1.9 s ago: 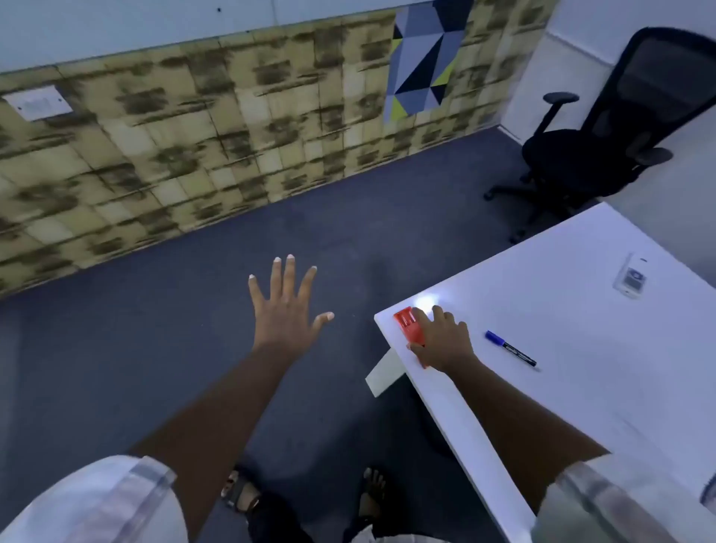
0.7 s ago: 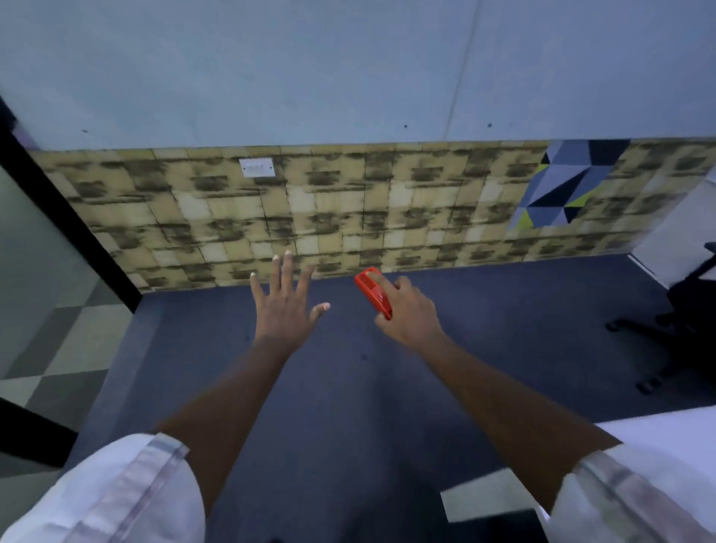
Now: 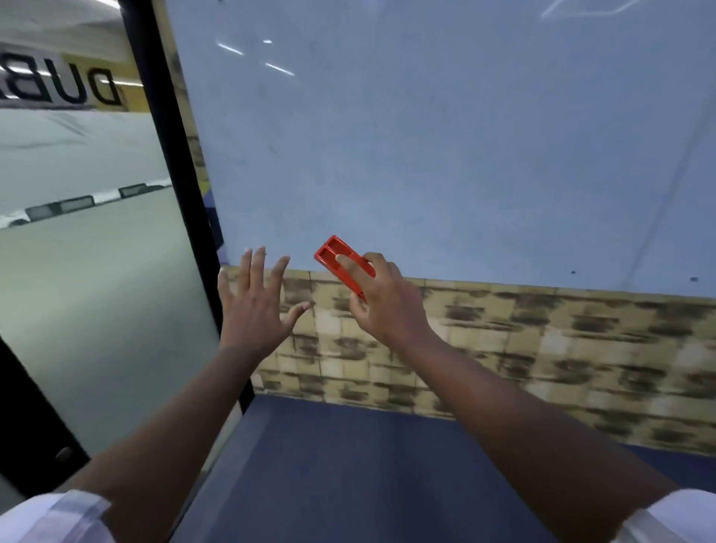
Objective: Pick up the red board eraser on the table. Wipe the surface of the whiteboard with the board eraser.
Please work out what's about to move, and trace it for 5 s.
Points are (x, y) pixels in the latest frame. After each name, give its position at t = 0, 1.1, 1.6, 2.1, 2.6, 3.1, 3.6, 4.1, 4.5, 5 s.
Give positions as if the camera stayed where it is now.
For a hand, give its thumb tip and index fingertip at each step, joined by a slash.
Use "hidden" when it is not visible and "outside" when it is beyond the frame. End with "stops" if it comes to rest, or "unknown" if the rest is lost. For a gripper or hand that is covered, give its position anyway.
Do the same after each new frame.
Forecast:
red board eraser: (349, 266) (227, 103) (216, 79) (184, 16) (183, 3) (169, 3) outside (199, 0) (174, 16) outside
left hand: (301, 294)/(279, 256) (202, 122)/(181, 101) (196, 105)/(180, 91) (175, 56)/(164, 39) (174, 44)/(168, 26) (176, 50)/(170, 30) stops
right hand: (357, 293)/(347, 251) (237, 127)/(231, 100) (226, 92)/(216, 72) (194, 29)/(185, 7) (198, 13)/outside (185, 15)/outside (186, 10)/outside (207, 14)/outside (180, 32)/(174, 11) (199, 2)/outside

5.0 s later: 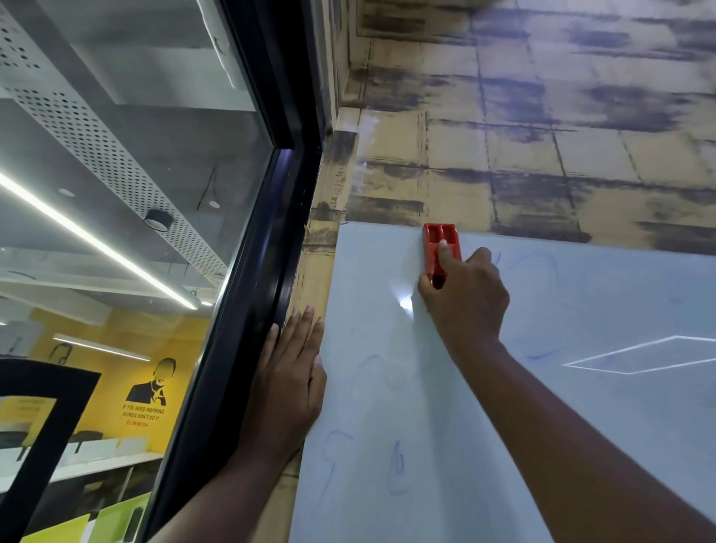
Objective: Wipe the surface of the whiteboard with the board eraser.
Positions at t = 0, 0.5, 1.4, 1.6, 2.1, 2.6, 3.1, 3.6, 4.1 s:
red board eraser: (443, 257) (387, 324) (435, 374) (458, 374) (361, 500) (481, 438) outside (374, 534) outside
left hand: (311, 355)/(316, 315) (310, 361)/(315, 320) (304, 395)/(305, 363) (303, 399)/(306, 366) (293, 423)/(303, 381) (278, 483)/(294, 431) outside/(282, 502) outside/(272, 540) outside
right hand: (423, 274)/(445, 239) (397, 350)/(395, 310) (443, 404)/(442, 350) (446, 407)/(459, 353) (372, 540)/(356, 476) (463, 472)/(498, 409) outside outside/(383, 498) outside/(444, 506)

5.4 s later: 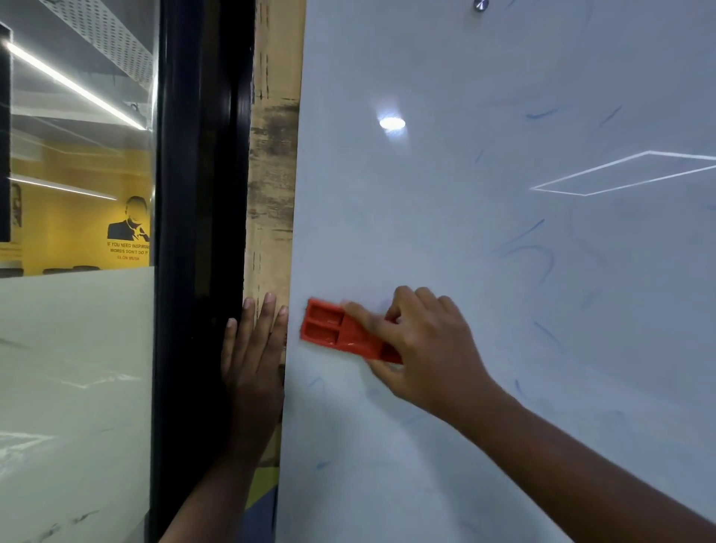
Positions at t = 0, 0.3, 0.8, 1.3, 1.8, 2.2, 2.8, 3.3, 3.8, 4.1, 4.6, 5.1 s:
red board eraser: (352, 333) (453, 244) (350, 399) (416, 389) (344, 533) (404, 422) outside outside outside outside outside outside
left hand: (273, 344)/(274, 306) (267, 347)/(276, 309) (267, 374)/(271, 338) (264, 390)/(270, 353) (261, 399)/(267, 359) (275, 445)/(266, 403) (273, 474)/(266, 430) (274, 492)/(266, 451) outside/(261, 500) outside/(261, 511) outside outside
right hand: (378, 345)/(360, 291) (444, 274)/(473, 217) (356, 434)/(360, 381) (411, 416)/(437, 369) outside/(350, 499) (402, 460)/(417, 410) outside outside/(344, 542) outside outside outside outside

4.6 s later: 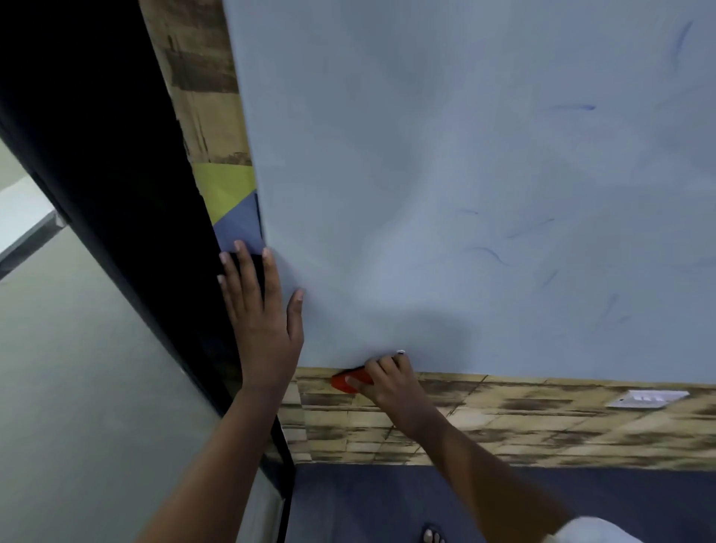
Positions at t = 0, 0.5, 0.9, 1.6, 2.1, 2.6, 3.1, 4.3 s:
red board eraser: (358, 380) (461, 295) (496, 321) (539, 316) (427, 333) (488, 374) (511, 332) (427, 260)
left hand: (294, 286)/(254, 248) (326, 290)/(298, 253) (339, 287)/(313, 247) (340, 291)/(319, 248) (341, 292)/(318, 250) (360, 319)/(314, 263) (360, 320)/(314, 265) (344, 134)/(321, 61)
right hand: (377, 384)/(349, 369) (453, 315)/(498, 290) (467, 328)/(528, 318) (522, 315)/(580, 326) (413, 352)/(455, 323) (466, 365)/(508, 382) (491, 331)/(550, 332) (413, 276)/(436, 229)

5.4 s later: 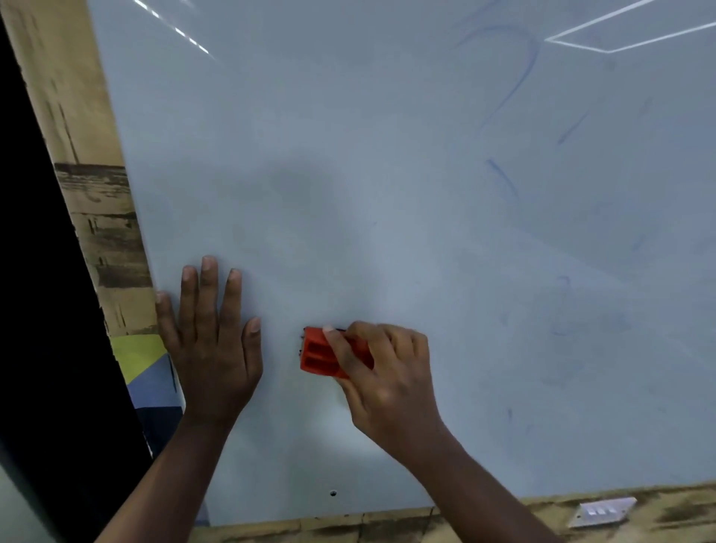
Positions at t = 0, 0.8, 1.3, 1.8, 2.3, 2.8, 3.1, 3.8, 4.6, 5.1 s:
red board eraser: (341, 354) (339, 348) (524, 87) (348, 206) outside (384, 40) outside outside outside outside
left hand: (245, 315)/(221, 271) (246, 264)/(216, 216) (222, 122)/(170, 31) (222, 122)/(172, 32) (225, 125)/(179, 36) outside outside outside outside outside
right hand: (341, 356)/(338, 317) (329, 367)/(315, 326) (519, 91)/(564, 26) (328, 212)/(337, 170) outside (346, 38)/outside outside outside outside outside

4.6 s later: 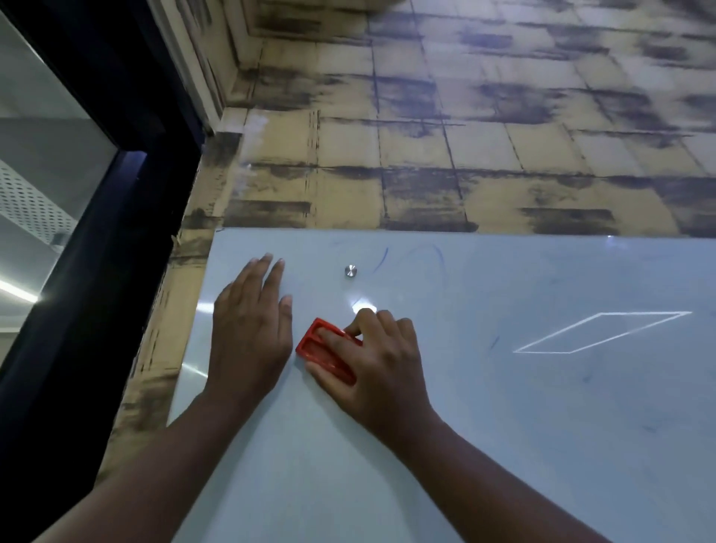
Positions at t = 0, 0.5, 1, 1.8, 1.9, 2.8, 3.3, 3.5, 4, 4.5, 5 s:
red board eraser: (338, 354) (445, 259) (315, 237) (377, 311) (362, 336) (320, 293) (355, 338) (444, 326) (496, 289) (615, 263) (544, 370)
left hand: (283, 299)/(274, 266) (310, 314)/(307, 280) (307, 312)/(305, 279) (311, 316)/(306, 282) (312, 317)/(307, 283) (275, 342)/(262, 305) (272, 345)/(262, 307) (275, 350)/(268, 308) (425, 322)/(414, 286) (462, 320)/(445, 285) (460, 320)/(444, 284)
right hand: (318, 349)/(334, 329) (434, 255)/(446, 245) (289, 244)/(293, 224) (358, 325)/(356, 300) (353, 352)/(342, 319) (297, 271)/(323, 264) (338, 338)/(346, 307) (427, 313)/(438, 292) (496, 278)/(501, 261) (608, 245)/(621, 233) (541, 369)/(532, 341)

